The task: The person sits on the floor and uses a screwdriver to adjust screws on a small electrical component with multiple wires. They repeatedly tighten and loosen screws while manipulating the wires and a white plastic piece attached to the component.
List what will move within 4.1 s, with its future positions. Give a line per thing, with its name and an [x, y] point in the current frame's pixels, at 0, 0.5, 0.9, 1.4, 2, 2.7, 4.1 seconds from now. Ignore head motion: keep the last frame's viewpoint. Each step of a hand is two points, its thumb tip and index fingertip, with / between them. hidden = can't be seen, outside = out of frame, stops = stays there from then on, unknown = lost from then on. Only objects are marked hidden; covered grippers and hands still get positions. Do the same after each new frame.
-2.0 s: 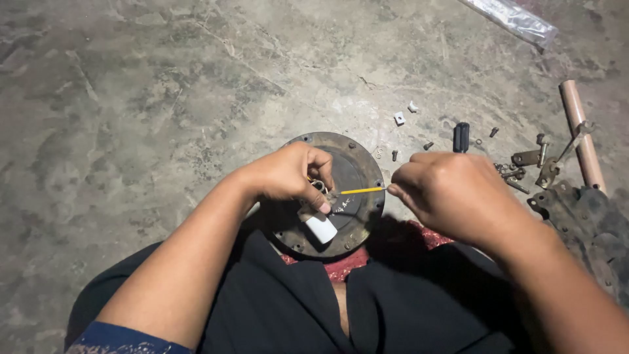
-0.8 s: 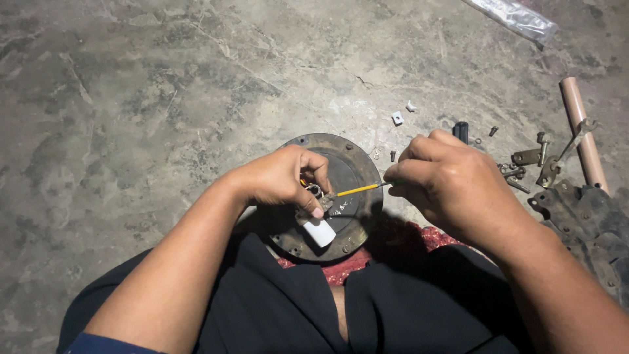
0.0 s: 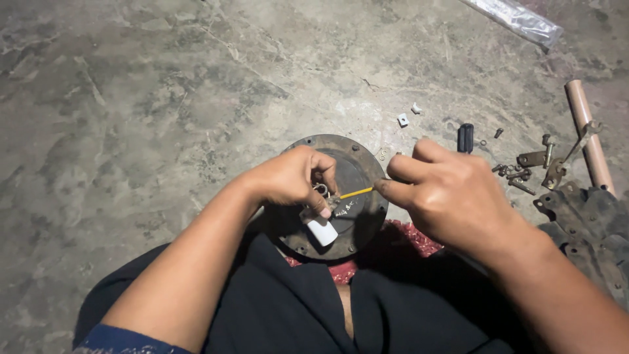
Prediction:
yellow screwdriver with green handle: [374, 189] [384, 200] [382, 188] [381, 193] [400, 183] [386, 192] [386, 193]
left hand: [326, 216]/[330, 195] [327, 218]/[333, 198] [324, 216]/[345, 177] [323, 218]/[345, 180] [323, 215]/[345, 185] [323, 220]/[338, 199] [323, 222]/[340, 199]
right hand: [409, 196]/[381, 185] [382, 195]/[391, 201] [394, 192]/[406, 183] [383, 198]/[402, 188] [402, 191]/[406, 177] [397, 195]/[402, 190] [397, 196]/[403, 191]

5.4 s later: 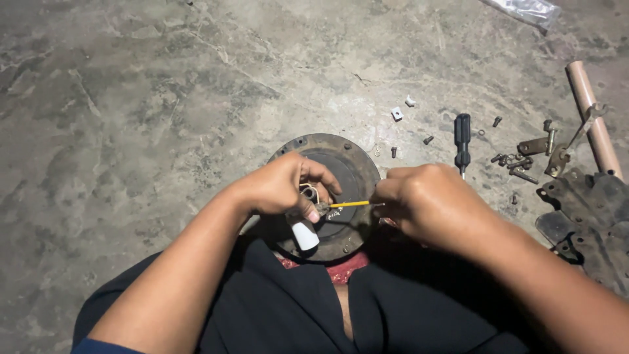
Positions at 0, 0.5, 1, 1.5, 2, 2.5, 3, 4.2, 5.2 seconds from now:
yellow screwdriver with green handle: [371, 203] [379, 200] [350, 171] [349, 173] [346, 181] [342, 171] [339, 169] [341, 181] [351, 157]
white capacitor with bracket and wires: [304, 231] [306, 232] [309, 230] [306, 233] [297, 226] [293, 216] [300, 210] hidden [293, 157]
left hand: [314, 222]/[339, 195] [319, 224]/[340, 189] [317, 203]/[331, 181] [317, 206]/[329, 183] [299, 205]/[315, 152] [298, 215]/[279, 210] [296, 156]/[303, 163] [327, 179]/[335, 169] [297, 165]/[305, 168]
right hand: [392, 215]/[380, 202] [384, 211]/[388, 211] [338, 199]/[348, 189] [337, 210]/[352, 196] [334, 211]/[352, 205] [326, 198]/[341, 193] [327, 193]/[338, 188] [323, 197]/[330, 191] [337, 176]/[343, 169]

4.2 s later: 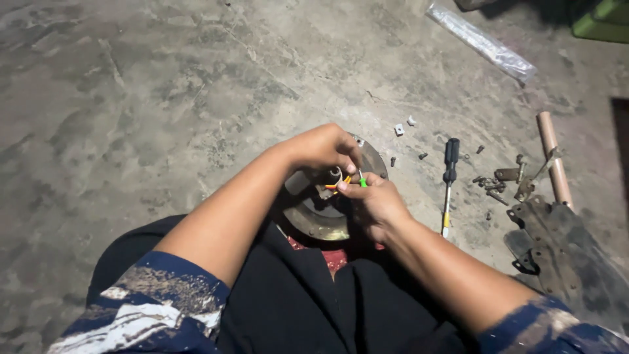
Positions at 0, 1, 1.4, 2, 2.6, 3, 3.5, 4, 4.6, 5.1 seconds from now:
yellow screwdriver with green handle: [361, 175] [374, 155] [372, 151] [378, 139] [366, 135] [353, 152] [362, 145] [353, 149] [351, 156] [351, 154]
round metal fan motor: [332, 188] [340, 181] [339, 180] [342, 181] [342, 179] [340, 180] [341, 180] [340, 181] [338, 175] [337, 175]
left hand: [350, 171]/[357, 163] [321, 156]/[326, 161] [325, 160]/[330, 163] [317, 166]/[318, 172] [321, 165]/[313, 165] [324, 171]/[325, 174] [323, 165]/[325, 167] [316, 167]/[321, 169] [318, 166]/[323, 168] [320, 165]/[328, 164]
right hand: [342, 186]/[349, 183] [358, 170]/[364, 165] [365, 168]/[369, 168] [375, 159]/[375, 154] [370, 158]/[359, 155] [357, 170]/[358, 159] [363, 165]/[360, 159] [353, 170]/[351, 163] [348, 175]/[348, 167] [345, 175]/[347, 169]

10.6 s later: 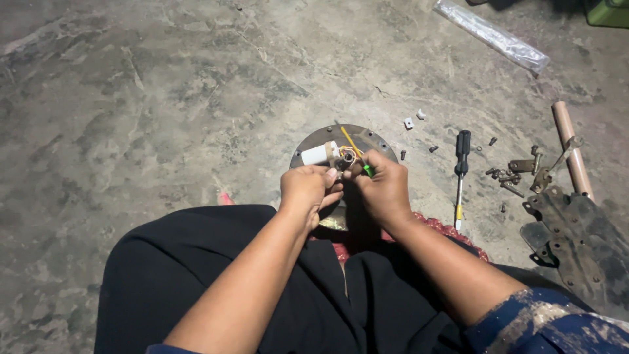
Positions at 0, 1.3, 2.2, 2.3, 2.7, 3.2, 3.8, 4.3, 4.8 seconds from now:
yellow screwdriver with green handle: [358, 153] [407, 160] [376, 156] [378, 154] [377, 151] [374, 150] stops
white capacitor with bracket and wires: [319, 154] [321, 156] [318, 153] [319, 152] [319, 154] [320, 161] [324, 156] [331, 162] hidden
left hand: [335, 170]/[337, 173] [338, 167]/[336, 167] [338, 167]/[339, 168] [339, 168]/[340, 168] [337, 168]/[339, 168] [338, 170]/[343, 171] [341, 177]/[340, 175] [349, 179]/[338, 167] [351, 178]/[358, 157]
right hand: [353, 172]/[356, 173] [410, 177]/[412, 172] [361, 156]/[360, 167] [360, 156]/[360, 165] [355, 160]/[359, 164] [353, 160]/[356, 163] [356, 167]/[358, 167] [359, 159]/[358, 159] [362, 160]/[356, 158]

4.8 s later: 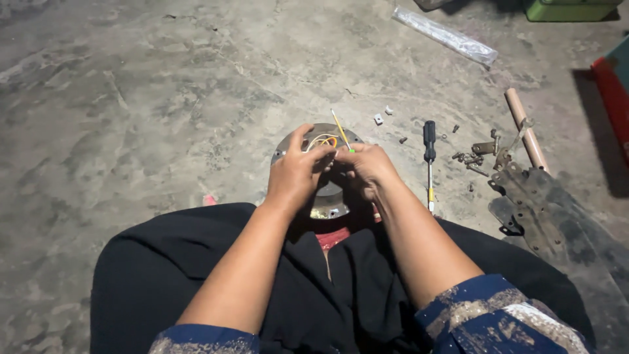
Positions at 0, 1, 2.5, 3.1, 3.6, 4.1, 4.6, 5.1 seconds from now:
yellow screwdriver with green handle: [346, 140] [348, 142] [365, 164] [367, 164] [368, 166] [371, 162] [372, 164] [367, 164]
right hand: [337, 153]/[332, 152] [342, 154]/[341, 159] [384, 181]/[368, 161] [381, 173]/[371, 160] [375, 176]/[374, 163] [376, 169]/[381, 163] [376, 168]/[383, 162] [370, 166]/[378, 158]

